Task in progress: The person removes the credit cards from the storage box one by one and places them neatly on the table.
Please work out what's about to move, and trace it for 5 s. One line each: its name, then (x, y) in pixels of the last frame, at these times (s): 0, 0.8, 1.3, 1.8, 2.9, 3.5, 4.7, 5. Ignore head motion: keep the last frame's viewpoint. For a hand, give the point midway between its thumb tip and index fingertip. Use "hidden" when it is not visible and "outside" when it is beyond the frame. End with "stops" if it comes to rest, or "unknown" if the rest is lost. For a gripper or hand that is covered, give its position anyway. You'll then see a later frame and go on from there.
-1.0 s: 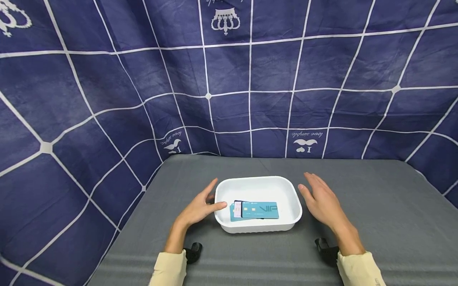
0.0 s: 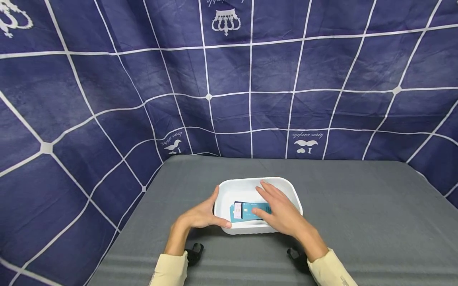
right hand: (252, 202) (246, 215) (249, 216) (248, 214) (250, 213) (249, 213) (249, 210) (255, 208)

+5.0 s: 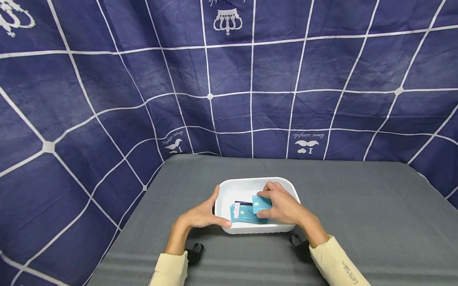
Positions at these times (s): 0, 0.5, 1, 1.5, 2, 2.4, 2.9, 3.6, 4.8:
teal VIP card: (266, 204) (297, 195) (316, 200) (310, 205) stops
right hand: (255, 208) (287, 199) (307, 204) (302, 208) (302, 209) (302, 208) (303, 208) (301, 199) (241, 202)

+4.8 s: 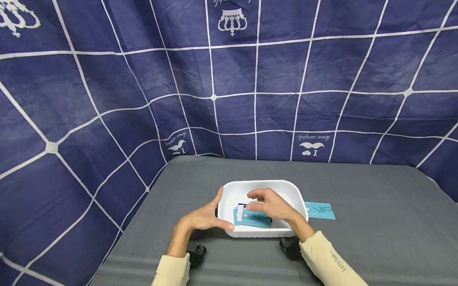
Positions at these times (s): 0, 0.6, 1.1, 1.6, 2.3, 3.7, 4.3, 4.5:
teal VIP card: (256, 218) (256, 217) (256, 218) (255, 217) (257, 215) (257, 210) (262, 212) (267, 211)
right hand: (245, 204) (247, 214) (249, 215) (249, 217) (249, 218) (249, 213) (255, 215) (261, 214)

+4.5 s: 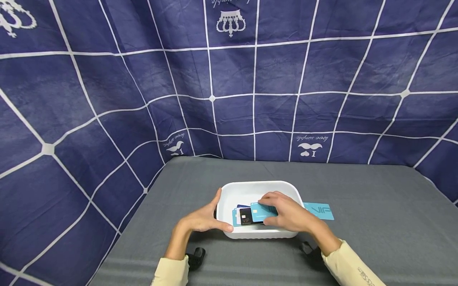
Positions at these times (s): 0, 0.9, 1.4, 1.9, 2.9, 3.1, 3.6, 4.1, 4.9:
teal VIP card: (266, 212) (327, 211) (350, 213) (350, 212) (346, 213) stops
right hand: (259, 215) (321, 216) (344, 216) (346, 216) (344, 215) (344, 216) (344, 214) (341, 208) (278, 210)

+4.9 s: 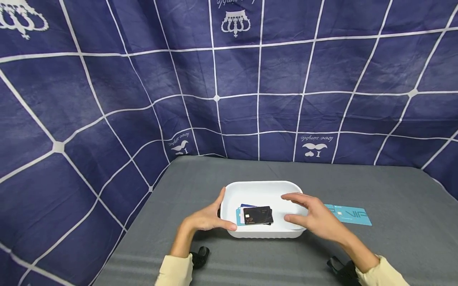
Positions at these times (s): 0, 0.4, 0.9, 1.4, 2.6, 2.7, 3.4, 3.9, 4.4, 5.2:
black VIP card: (258, 215) (258, 215) (258, 215) (257, 215) (258, 214) (257, 214) (257, 214) (264, 215) (303, 219) (361, 223)
right hand: (282, 209) (257, 208) (247, 211) (249, 219) (251, 219) (250, 218) (248, 219) (255, 220) (296, 224) (353, 228)

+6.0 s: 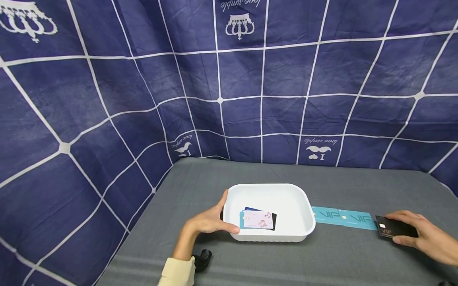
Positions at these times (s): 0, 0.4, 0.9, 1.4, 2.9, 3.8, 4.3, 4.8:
black VIP card: (397, 228) (397, 230) (391, 223) (389, 222) (393, 223) stops
right hand: (390, 232) (393, 233) (388, 226) (386, 223) (334, 206) (250, 207) (247, 213) (249, 220)

